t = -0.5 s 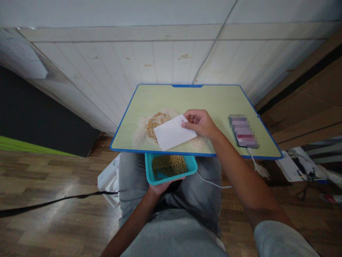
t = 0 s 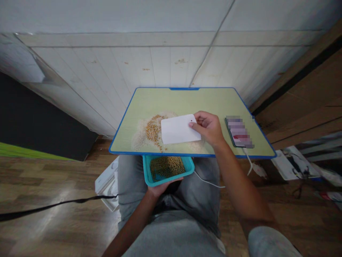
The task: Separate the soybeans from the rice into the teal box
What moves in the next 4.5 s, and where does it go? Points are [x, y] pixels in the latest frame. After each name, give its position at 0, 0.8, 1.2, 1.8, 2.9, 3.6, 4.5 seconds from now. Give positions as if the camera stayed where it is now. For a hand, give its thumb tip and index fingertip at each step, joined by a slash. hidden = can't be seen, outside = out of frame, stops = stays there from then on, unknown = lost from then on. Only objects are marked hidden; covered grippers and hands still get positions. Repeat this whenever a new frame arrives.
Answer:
white plastic card: [180, 129] [183, 147] [180, 149] [176, 149] [174, 144] [170, 147] [162, 145]
right hand: [186, 125]/[192, 124] [192, 148]/[194, 153] [190, 150]/[191, 154] [187, 150]/[187, 153] [184, 147]/[183, 149] [181, 150]/[180, 151] [174, 146]/[172, 148]

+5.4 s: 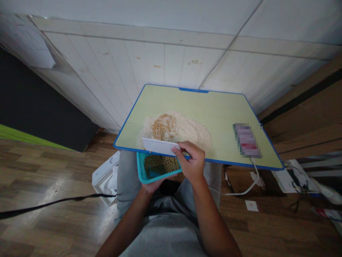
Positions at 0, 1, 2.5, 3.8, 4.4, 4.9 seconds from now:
white plastic card: [160, 147] [154, 146] [178, 151] [198, 143] [196, 147] [195, 143]
right hand: [174, 147]/[171, 151] [167, 146]/[164, 148] [190, 153]/[189, 157] [208, 147]/[208, 150] [207, 149]/[207, 153] [205, 147]/[205, 148]

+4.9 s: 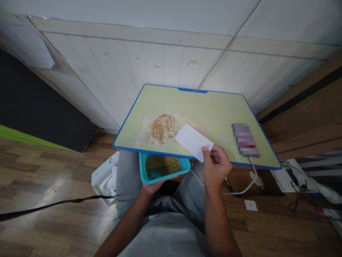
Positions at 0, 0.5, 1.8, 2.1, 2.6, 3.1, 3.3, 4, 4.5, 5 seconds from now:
white plastic card: [194, 143] [185, 144] [153, 146] [155, 147] [152, 146] [153, 145] [152, 146] [169, 138] [162, 143] [161, 148]
right hand: [204, 146]/[204, 148] [196, 148]/[196, 149] [166, 145]/[162, 147] [169, 146]/[165, 148] [167, 145]/[162, 147] [167, 144]/[163, 146] [166, 145]/[162, 147] [180, 140]/[177, 142] [176, 143]/[172, 145] [175, 146]/[172, 148]

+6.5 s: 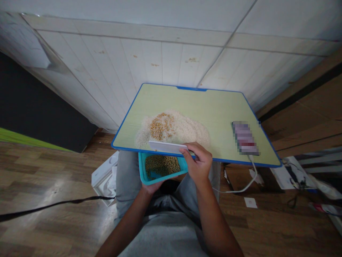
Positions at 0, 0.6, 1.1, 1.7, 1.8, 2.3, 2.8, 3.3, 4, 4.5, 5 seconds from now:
white plastic card: [168, 148] [179, 141] [175, 144] [173, 148] [173, 148] [176, 150] [175, 146] [158, 150] [176, 149] [188, 146] [196, 142]
right hand: [181, 147]/[178, 151] [191, 143]/[189, 145] [187, 145]/[185, 148] [186, 148]/[183, 150] [186, 148]/[183, 151] [189, 149]/[188, 151] [187, 151]/[186, 151] [165, 155]/[172, 162] [183, 153]/[188, 160] [195, 151]/[201, 157] [202, 147]/[207, 153]

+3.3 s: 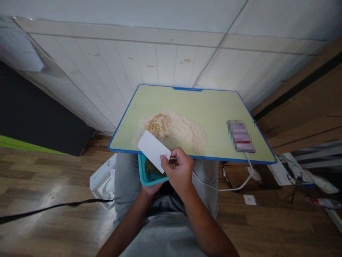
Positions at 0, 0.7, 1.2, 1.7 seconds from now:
white plastic card: [154, 151] [173, 149] [184, 146] [192, 141]
left hand: [151, 160]/[156, 153] [153, 160]/[162, 154] stops
right hand: [161, 156]/[168, 162] [179, 153]/[185, 160] [191, 150]/[198, 157] [198, 146]/[203, 152]

